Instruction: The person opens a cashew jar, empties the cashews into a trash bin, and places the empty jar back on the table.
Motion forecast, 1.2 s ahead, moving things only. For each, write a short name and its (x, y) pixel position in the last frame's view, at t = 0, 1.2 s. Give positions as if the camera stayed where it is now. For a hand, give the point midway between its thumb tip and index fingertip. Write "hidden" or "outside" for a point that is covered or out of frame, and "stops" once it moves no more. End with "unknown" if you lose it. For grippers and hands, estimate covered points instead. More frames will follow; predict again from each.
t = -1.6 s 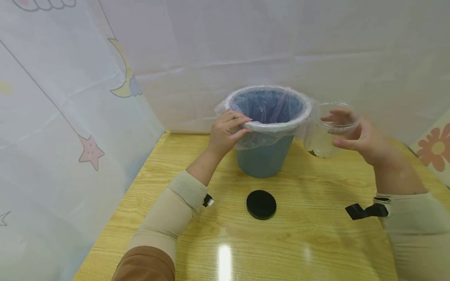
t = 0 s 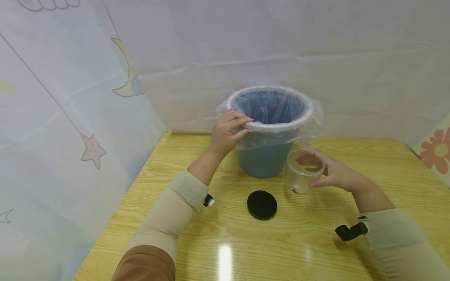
clear plastic jar: (304, 172) (295, 188)
right hand: (310, 169) (302, 185)

